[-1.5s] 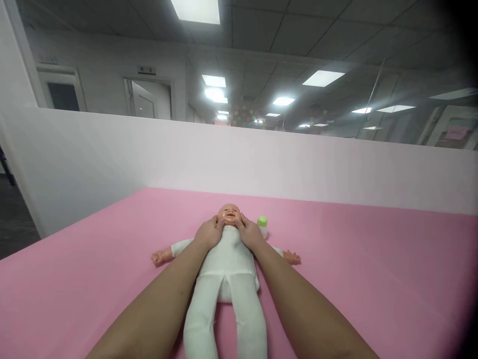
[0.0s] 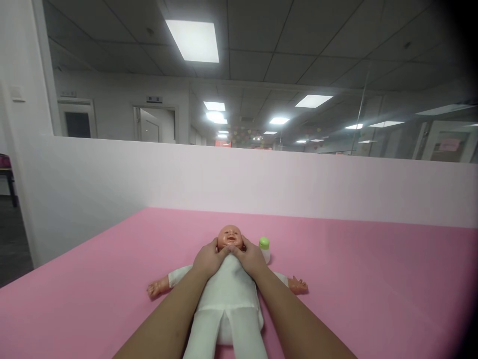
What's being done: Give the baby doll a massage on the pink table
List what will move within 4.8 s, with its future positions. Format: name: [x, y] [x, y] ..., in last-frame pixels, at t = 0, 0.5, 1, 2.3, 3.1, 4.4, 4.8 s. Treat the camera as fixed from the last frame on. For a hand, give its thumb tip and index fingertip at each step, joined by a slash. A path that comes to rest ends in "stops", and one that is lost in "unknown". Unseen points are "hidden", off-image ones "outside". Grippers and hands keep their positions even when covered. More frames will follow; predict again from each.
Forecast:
baby doll in white outfit: [228, 295] [229, 295] [230, 295] [227, 292] [230, 297] [234, 302] [235, 302]
left hand: [230, 245]/[224, 245] [228, 246]/[224, 245] [225, 243]/[223, 243] [229, 245]/[224, 244] [223, 239]/[224, 244] [226, 238]/[226, 244] [233, 244]/[225, 244]
right hand: [231, 246]/[236, 236] [232, 246]/[236, 237] [236, 244]/[239, 235] [232, 245]/[236, 237] [239, 240]/[239, 234] [243, 239]/[241, 235] [236, 245]/[240, 239]

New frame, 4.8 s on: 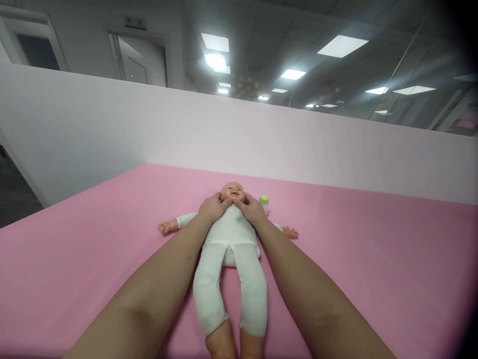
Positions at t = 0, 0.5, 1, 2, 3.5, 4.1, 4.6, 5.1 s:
left hand: [233, 198]/[224, 199] [227, 194]/[224, 198] [233, 199]/[224, 197] [226, 191]/[224, 197] unknown
right hand: [235, 199]/[238, 194] [241, 196]/[240, 191] [234, 200]/[240, 193] [242, 195]/[240, 192] [261, 198]/[259, 185] [256, 202]/[257, 188] [223, 233]/[214, 214] [210, 252]/[204, 234]

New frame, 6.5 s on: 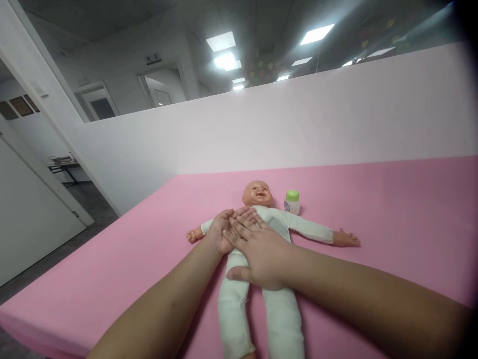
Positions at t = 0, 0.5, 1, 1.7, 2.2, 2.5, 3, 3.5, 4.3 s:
left hand: [236, 210]/[250, 207] [236, 211]/[249, 209] [238, 207]/[252, 206] [233, 210]/[247, 208] [236, 210]/[254, 210] [235, 211]/[253, 212] [237, 211]/[255, 213] [236, 214]/[254, 216] [247, 213]/[259, 219]
right hand: [225, 277]/[224, 230] [225, 273]/[240, 224] [221, 281]/[224, 232] [223, 281]/[228, 236] [224, 271]/[237, 222] [220, 300]/[229, 245] [228, 273]/[227, 242] unknown

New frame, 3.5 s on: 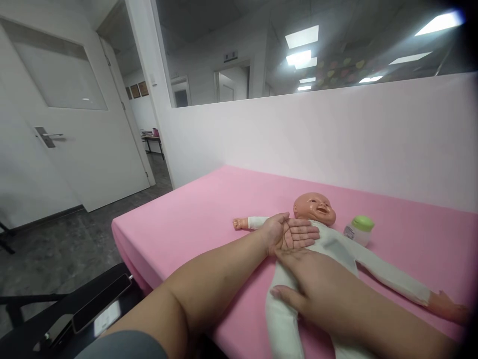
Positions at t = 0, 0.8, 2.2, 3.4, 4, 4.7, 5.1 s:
baby doll in white outfit: [315, 279] [312, 261] [323, 265] [309, 275] [316, 275] [322, 274] [319, 277]
left hand: [289, 214]/[311, 224] [307, 218]/[319, 229] [336, 253]/[354, 279] [302, 221]/[307, 222] [309, 227]/[313, 223] [359, 316]/[396, 323] [338, 258]/[334, 230]

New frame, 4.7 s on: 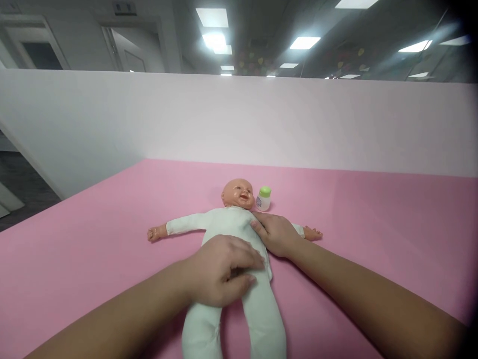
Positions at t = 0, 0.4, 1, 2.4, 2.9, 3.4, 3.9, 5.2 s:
left hand: [254, 281]/[275, 272] [246, 234]/[245, 210] [225, 215]/[232, 207] [267, 300]/[283, 262] [236, 223]/[234, 205] [225, 215]/[228, 206] [226, 216]/[231, 206] [233, 222]/[232, 206]
right hand: [251, 220]/[247, 218] [253, 219]/[245, 214] [250, 242]/[242, 216] [250, 220]/[246, 216] [251, 221]/[244, 212] [244, 324]/[219, 281] [243, 231]/[239, 210] [249, 223]/[245, 211]

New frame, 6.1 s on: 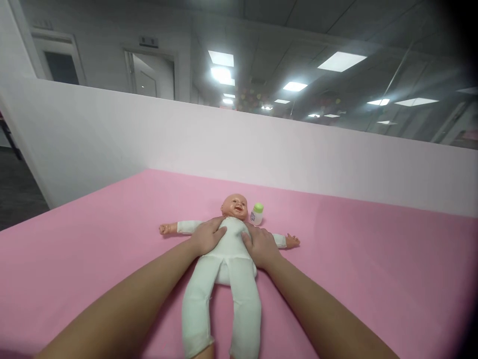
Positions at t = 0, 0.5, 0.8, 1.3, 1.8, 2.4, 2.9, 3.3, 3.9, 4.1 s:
left hand: [226, 226]/[227, 216] [201, 220]/[193, 217] [193, 221]/[181, 220] [192, 211]/[180, 217] unknown
right hand: [243, 231]/[245, 224] [270, 233]/[279, 237] [271, 235]/[287, 239] [279, 225]/[283, 224] [285, 224]/[283, 221] [280, 220]/[283, 223] [280, 226]/[283, 221] [281, 221]/[283, 223] [283, 224]/[285, 219] [283, 225]/[284, 219]

